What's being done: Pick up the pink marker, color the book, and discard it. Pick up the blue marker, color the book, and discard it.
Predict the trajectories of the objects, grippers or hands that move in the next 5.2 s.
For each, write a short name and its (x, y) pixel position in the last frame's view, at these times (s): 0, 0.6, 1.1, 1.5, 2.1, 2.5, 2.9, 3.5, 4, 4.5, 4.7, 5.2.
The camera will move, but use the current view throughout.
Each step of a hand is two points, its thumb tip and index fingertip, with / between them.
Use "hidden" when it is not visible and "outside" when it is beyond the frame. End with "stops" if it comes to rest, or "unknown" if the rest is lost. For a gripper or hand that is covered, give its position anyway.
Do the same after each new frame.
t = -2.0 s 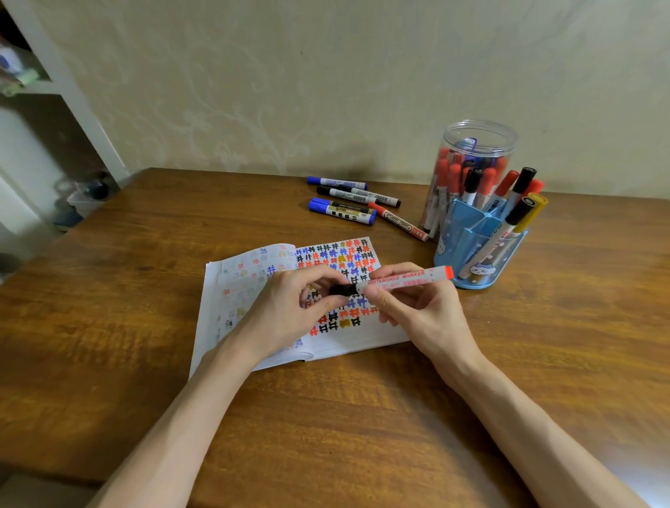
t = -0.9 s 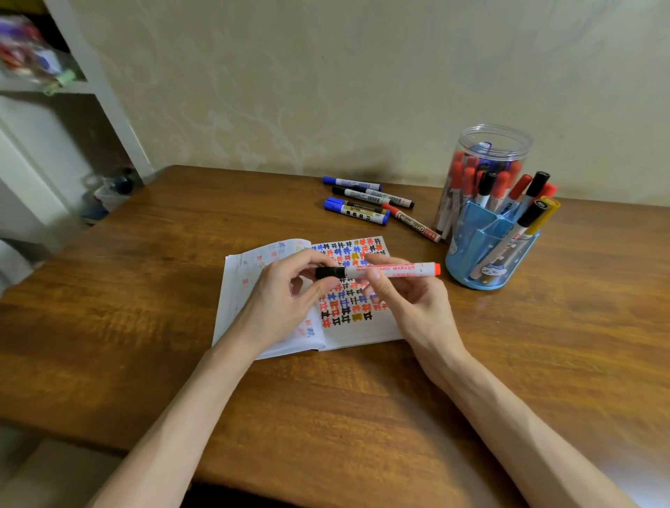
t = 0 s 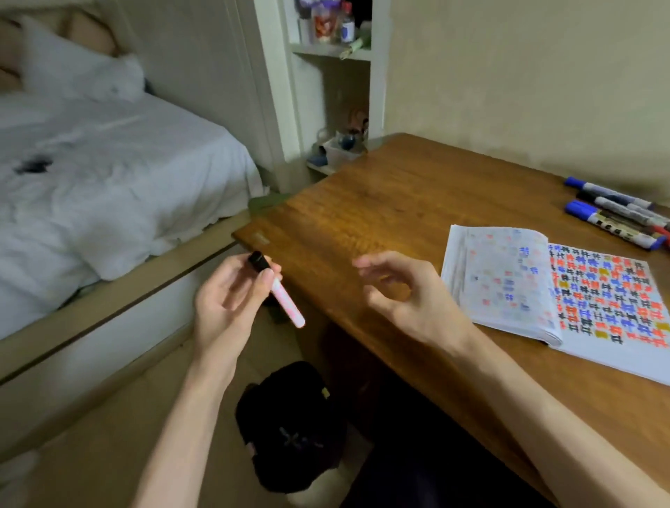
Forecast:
blue marker with white and gold barrel: (613, 226) (613, 226) (613, 226) (613, 226) (613, 226) (623, 233) (614, 250) (645, 293) (631, 279) outside outside outside
blue marker with black and gold barrel: (618, 220) hidden hidden hidden hidden (657, 233) (654, 237) (659, 270) outside outside stops
slim blue marker with white barrel: (608, 193) (608, 193) (608, 193) (608, 193) (608, 193) (610, 197) (611, 201) (623, 236) (659, 247) (643, 243) stops
black marker with barcode label: (641, 213) (641, 213) (641, 213) (641, 213) (641, 213) (653, 226) (649, 230) (661, 268) outside outside stops
black marker with bold lettering: (620, 209) (620, 209) (620, 209) (620, 209) (620, 209) (636, 213) (630, 224) hidden hidden (635, 254) stops
left hand: (269, 274)/(271, 265) (292, 307)/(292, 292) (557, 277)/(563, 268) outside outside outside/(663, 196) outside/(655, 209) outside (666, 297)/(661, 280) outside (639, 299)/(647, 286) (644, 311)/(642, 322)
right hand: (369, 288)/(357, 265) (357, 295)/(342, 276) (602, 301)/(589, 281) outside outside outside outside outside outside outside outside outside

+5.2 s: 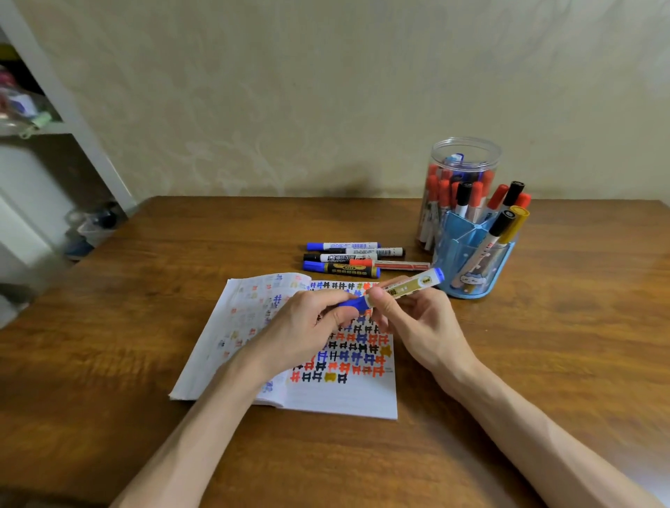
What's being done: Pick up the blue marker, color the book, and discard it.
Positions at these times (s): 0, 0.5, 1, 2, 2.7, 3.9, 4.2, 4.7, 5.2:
blue marker with white and gold barrel: (392, 291) (392, 297) (398, 297) (394, 304) (398, 301) (390, 303) (393, 309) (398, 319) (413, 332)
open notebook with colored marks: (293, 344) (293, 344) (293, 344) (293, 344) (296, 343) (311, 358) stops
left hand: (353, 307)/(359, 315) (352, 310)/(349, 330) (363, 310)/(362, 325) (371, 321)/(368, 328) (359, 378)/(363, 307) (369, 317)/(371, 315) (367, 321)/(365, 331) (370, 322)/(376, 313) (376, 333)/(386, 333)
right hand: (373, 290)/(369, 306) (370, 300)/(366, 308) (375, 291)/(373, 316) (385, 287)/(380, 314) (389, 281)/(381, 305) (383, 285)/(380, 307) (382, 287)/(381, 319) (373, 297)/(370, 310) (383, 314)/(379, 331)

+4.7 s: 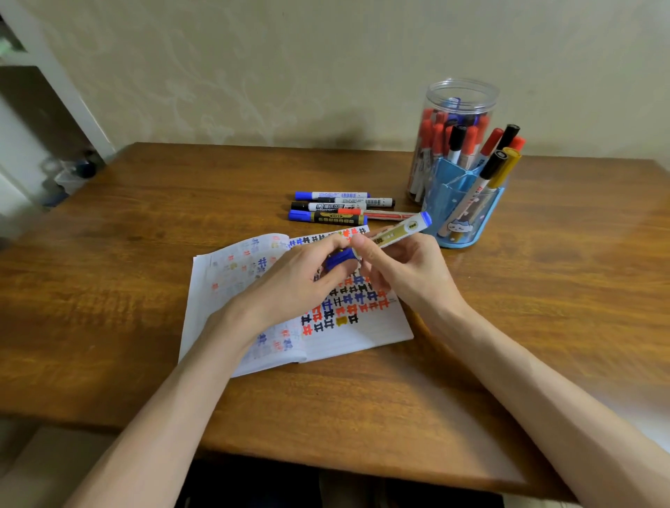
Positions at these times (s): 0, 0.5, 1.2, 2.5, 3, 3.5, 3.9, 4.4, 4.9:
blue marker with white and gold barrel: (379, 240) (391, 253) (389, 246) (418, 247) (402, 268) (403, 267) (402, 268) (406, 263) (377, 261)
left hand: (355, 263)/(362, 255) (360, 272)/(370, 275) (362, 265)/(358, 279) (343, 284)/(344, 280) (332, 277)/(333, 276) (331, 278)/(333, 273) (332, 277)/(332, 272) (327, 274)/(344, 253) (341, 278)/(344, 260)
right hand: (358, 235)/(355, 251) (367, 252)/(363, 270) (372, 231)/(371, 268) (381, 247)/(385, 270) (372, 277)/(372, 290) (374, 277)/(373, 288) (372, 277)/(372, 289) (374, 270)/(375, 282) (361, 267)/(360, 255)

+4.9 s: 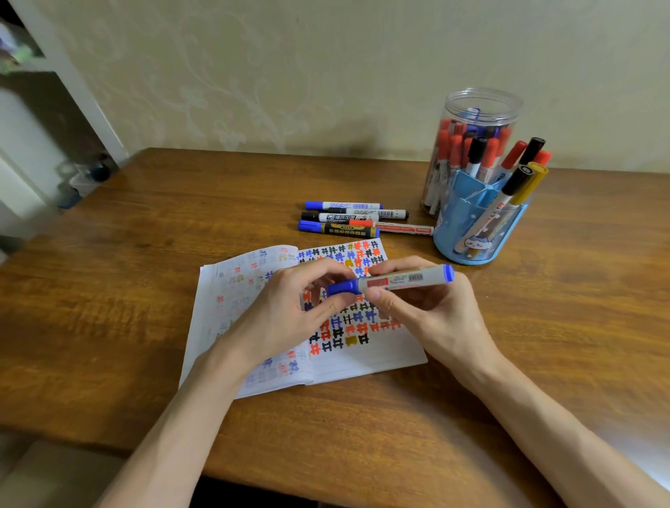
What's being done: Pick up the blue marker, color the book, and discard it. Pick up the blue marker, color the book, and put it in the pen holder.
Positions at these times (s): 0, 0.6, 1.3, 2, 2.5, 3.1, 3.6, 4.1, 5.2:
blue marker with white and gold barrel: (392, 281) (384, 281) (206, 295) outside hidden hidden hidden hidden hidden
blue marker with black and gold barrel: (339, 228) (339, 228) (339, 228) (339, 228) (339, 228) (339, 228) (335, 235) (412, 242) (442, 246)
left hand: (352, 297)/(356, 277) (347, 296)/(358, 280) (176, 300)/(176, 285) outside (29, 397)/(34, 375) (329, 254)/(335, 242) (314, 234)/(317, 223) (382, 261)/(389, 239) (341, 270)/(350, 264)
right hand: (375, 287)/(373, 274) (379, 275)/(364, 291) (288, 306)/(282, 253) outside (111, 346)/(86, 330) (381, 274)/(372, 257) (405, 265)/(397, 246) (401, 251)/(400, 245) (415, 244)/(409, 253)

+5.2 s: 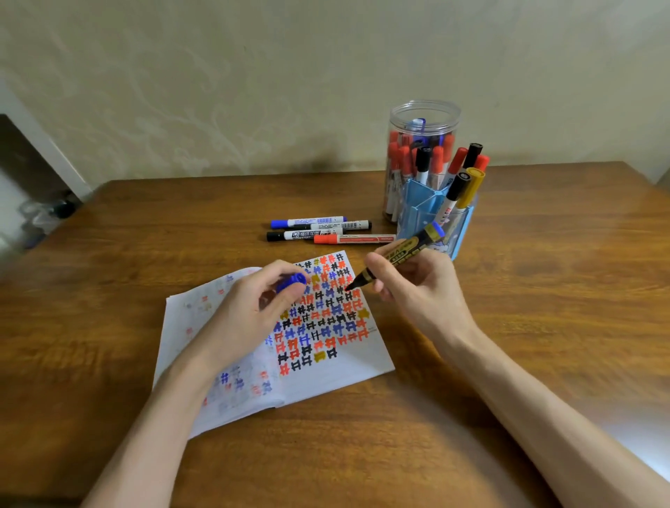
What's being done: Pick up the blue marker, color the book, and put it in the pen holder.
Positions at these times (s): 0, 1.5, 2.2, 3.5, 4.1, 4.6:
blue marker with black and gold barrel: (398, 255) (379, 305) (382, 305) (393, 285) (360, 297) (374, 271)
left hand: (303, 288)/(312, 280) (311, 306)/(315, 288) (312, 303)/(314, 283) (321, 318)/(327, 292) (319, 312)/(331, 292) (337, 283)/(345, 270)
right hand: (369, 255)/(366, 265) (350, 312)/(355, 324) (355, 310)/(360, 326) (367, 285)/(369, 284) (355, 297)/(342, 290) (381, 269)/(377, 246)

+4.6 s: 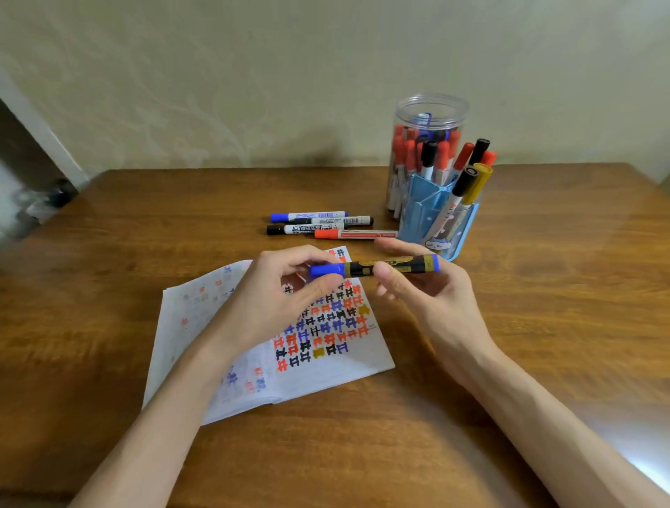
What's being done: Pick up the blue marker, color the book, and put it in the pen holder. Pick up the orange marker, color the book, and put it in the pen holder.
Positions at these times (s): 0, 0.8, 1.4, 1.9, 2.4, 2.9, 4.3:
blue marker with black and gold barrel: (375, 267) (398, 163) (416, 199) stops
orange marker: (356, 234) (356, 234) (356, 234) (354, 238) (353, 254) (392, 282) (393, 299)
left hand: (338, 279)/(345, 265) (388, 149)/(385, 142) (354, 201)/(357, 184) (321, 245)/(321, 226) (314, 260)/(314, 249) (354, 307)/(363, 295) (321, 310)/(327, 289)
right hand: (382, 265)/(378, 242) (432, 260)/(473, 211) (429, 259)/(449, 226) (381, 281)/(388, 249) (365, 278)/(368, 259) (372, 271)/(372, 300) (363, 306)/(366, 316)

